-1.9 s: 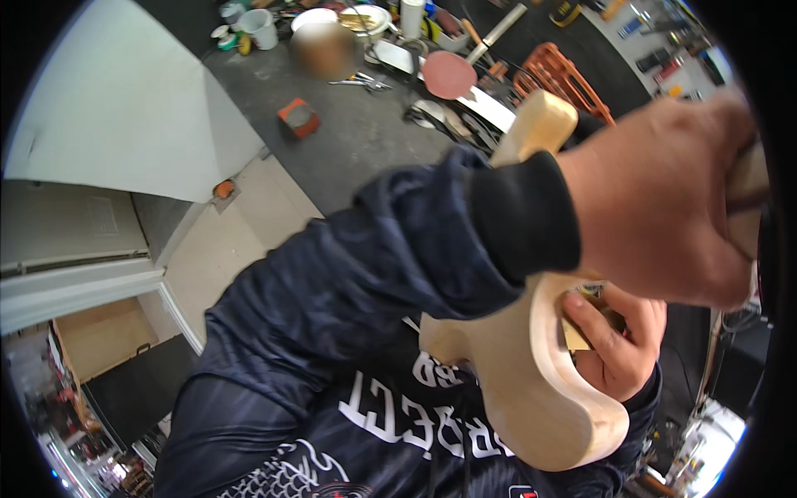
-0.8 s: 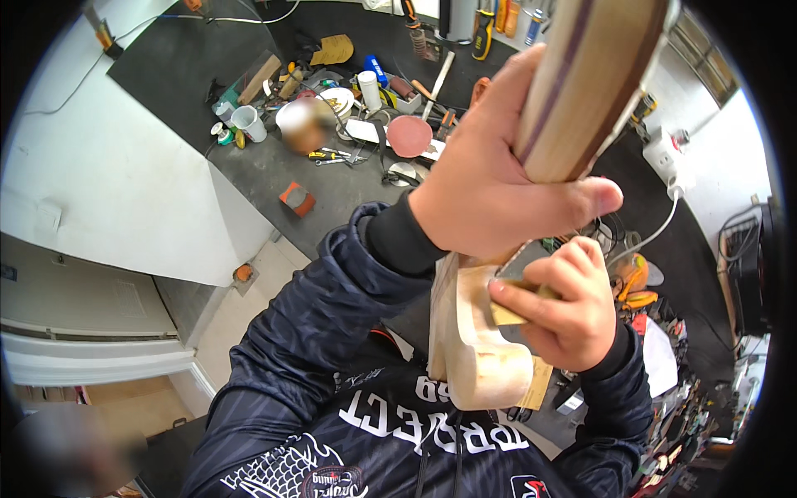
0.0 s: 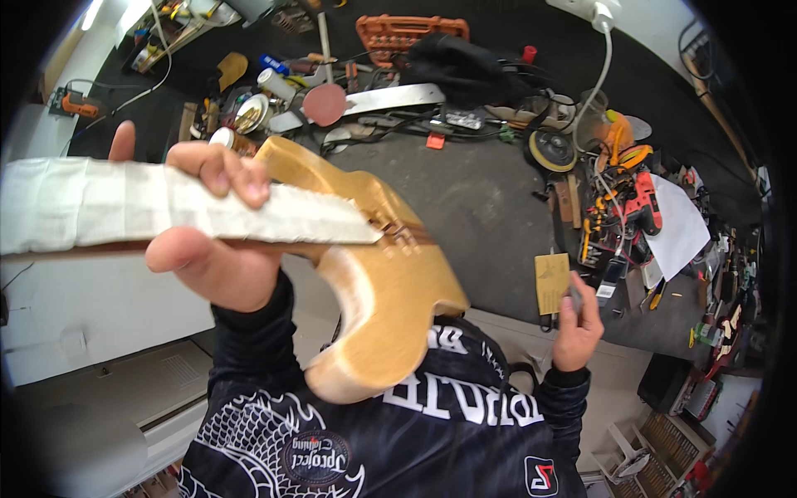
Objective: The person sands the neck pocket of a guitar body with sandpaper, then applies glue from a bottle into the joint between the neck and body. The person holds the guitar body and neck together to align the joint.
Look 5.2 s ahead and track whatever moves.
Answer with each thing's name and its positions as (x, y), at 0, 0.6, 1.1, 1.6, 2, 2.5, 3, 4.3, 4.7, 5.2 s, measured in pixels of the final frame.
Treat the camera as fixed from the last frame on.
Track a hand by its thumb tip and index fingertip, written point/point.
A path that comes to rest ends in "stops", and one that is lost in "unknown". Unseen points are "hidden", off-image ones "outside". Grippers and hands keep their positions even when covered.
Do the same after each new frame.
wooden guitar with taped neck: (367, 230) (224, 274) (280, 305) (261, 293) (262, 273) (263, 266) (253, 266) hidden (253, 265) (248, 258)
small folded piece of sandpaper: (574, 299) (341, 418) (310, 352) (290, 328) (276, 333) (271, 321) (280, 319) (281, 319) (281, 320) (275, 317)
left hand: (130, 279)/(143, 125) (152, 290)/(154, 198) (203, 384)/(169, 324) (190, 383)/(139, 344) (183, 363)/(165, 356) (177, 350)/(162, 357) (176, 355)/(164, 357) unknown
right hand: (565, 301)/(571, 277) (329, 422)/(338, 390) (303, 369)/(304, 346) (287, 349)/(288, 325) (272, 342)/(274, 320) (268, 336)/(268, 304) (277, 334)/(276, 299) (282, 335)/(271, 294) (281, 335)/(268, 293) (276, 334)/(264, 289)

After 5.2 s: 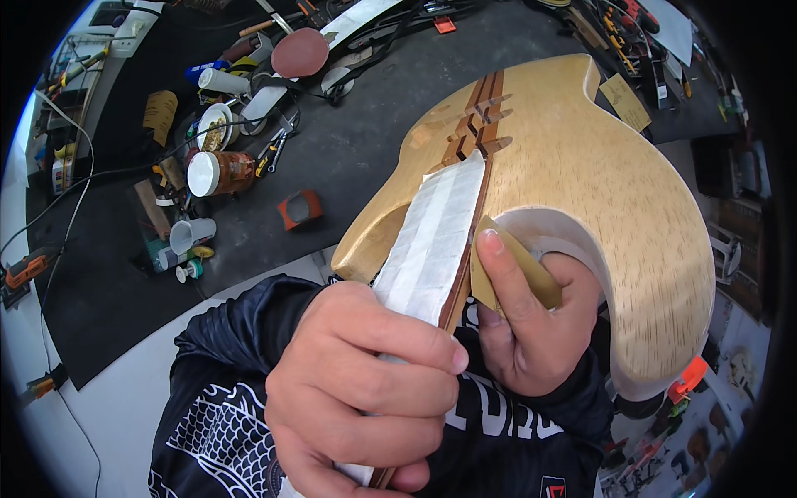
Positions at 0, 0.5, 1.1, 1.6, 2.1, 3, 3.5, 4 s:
wooden guitar with taped neck: (457, 174) (394, 172) (351, 171) (376, 171) stops
small folded piece of sandpaper: (513, 268) (486, 248) (460, 274) (471, 269) (473, 268) (479, 261) (475, 265) (475, 274)
left hand: (414, 484)/outside (343, 470)/outside (297, 456)/(257, 483) (301, 442)/(278, 485) (307, 459)/outside unknown
right hand: (509, 299)/(485, 230) (480, 296)/(449, 232) (443, 310)/(437, 256) (475, 284)/(442, 236) (475, 292)/(437, 236) (480, 299)/(445, 232) (485, 296)/(435, 228) (480, 308)/(442, 238)

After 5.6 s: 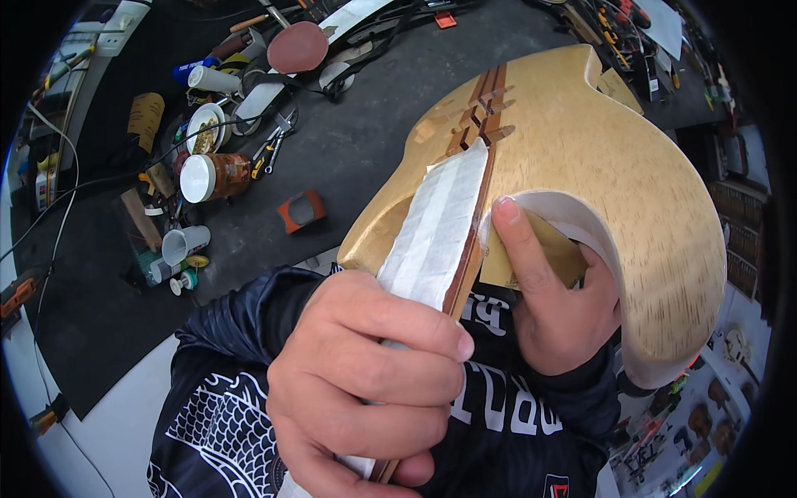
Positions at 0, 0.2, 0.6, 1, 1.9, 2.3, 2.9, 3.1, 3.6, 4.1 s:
wooden guitar with taped neck: (461, 164) (459, 166) (457, 164) (455, 163) (467, 167) (466, 167) (463, 166) (465, 167) (470, 171) (475, 173)
small folded piece of sandpaper: (529, 251) (528, 253) (520, 263) (524, 263) (504, 273) (521, 259) (525, 257) (520, 249) (556, 265) (525, 248)
left hand: (420, 489)/outside (413, 479)/outside (411, 483)/outside (409, 492)/outside outside (404, 474)/outside (396, 474)/outside unknown
right hand: (532, 291)/(495, 228) (548, 285)/(497, 228) (528, 284)/(475, 227) (548, 283)/(517, 228) (499, 301)/(502, 234) (501, 294)/(502, 234) (502, 289)/(499, 228) (511, 280)/(507, 224) (520, 289)/(537, 240) (506, 286)/(503, 238)

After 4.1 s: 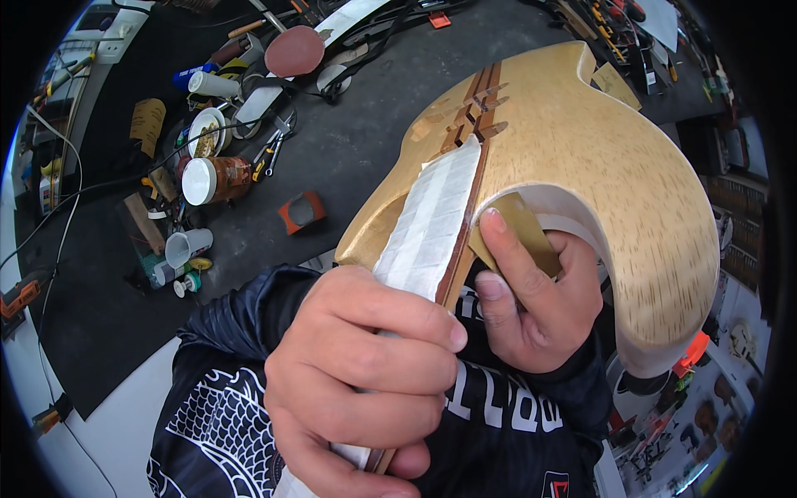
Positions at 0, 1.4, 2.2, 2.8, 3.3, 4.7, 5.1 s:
small folded piece of sandpaper: (513, 237) (541, 225) (536, 225) (516, 232) (509, 236) (534, 225) (534, 223)
left hand: (418, 468)/outside (396, 449)/outside (420, 463)/outside stops
right hand: (496, 275)/(490, 226) (545, 254)/(543, 176) (539, 261)/(538, 173) (522, 280)/(484, 210) (514, 291)/(491, 216) (538, 260)/(517, 191) (536, 259)/(515, 193)

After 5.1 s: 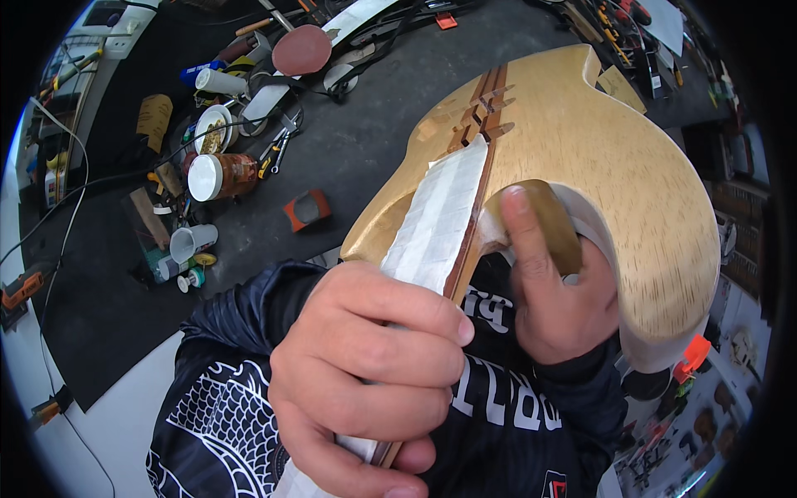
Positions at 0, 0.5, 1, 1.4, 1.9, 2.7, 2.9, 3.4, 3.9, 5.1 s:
wooden guitar with taped neck: (462, 162) (459, 162) (455, 161) (450, 161) (443, 158) (482, 153) (500, 153) (500, 152) (478, 175) (446, 214)
small folded piece of sandpaper: (538, 225) (532, 230) (532, 224) (529, 229) (527, 304) (585, 98) (604, 116) stops
left hand: (419, 464)/outside (421, 473)/outside (406, 469)/outside (393, 471)/outside (379, 465)/outside (681, 390)/(724, 362) (690, 366)/(747, 346) (597, 405)/(628, 441) (540, 449)/outside (406, 435)/(314, 418)
right hand: (540, 261)/(520, 195) (535, 265)/(503, 197) (527, 272)/(488, 200) (541, 245)/(502, 161) (544, 308)/(561, 279) (572, 126)/(578, 119) (596, 168)/(593, 181) (597, 125)/(617, 115) (609, 120)/(624, 108) (517, 68)/(519, 93)

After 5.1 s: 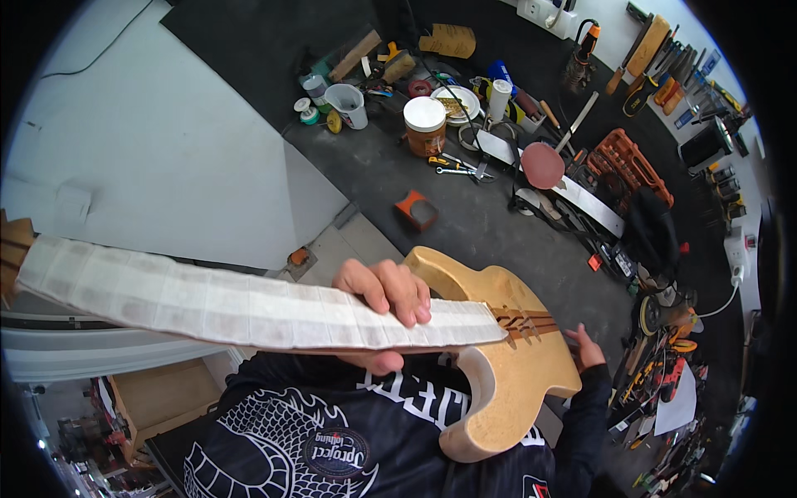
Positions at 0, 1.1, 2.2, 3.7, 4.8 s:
wooden guitar with taped neck: (479, 324) (514, 287) (512, 286) (518, 277) (518, 277)
left hand: (397, 377)/(376, 307) (448, 235)/(460, 237) (447, 236)/(457, 244) (425, 75)/(435, 68) (564, 311)/(562, 299)
right hand: (582, 325)/(563, 334) (597, 359)/(596, 361) (588, 355)/(594, 363) (413, 497)/outside (483, 486)/(489, 489)

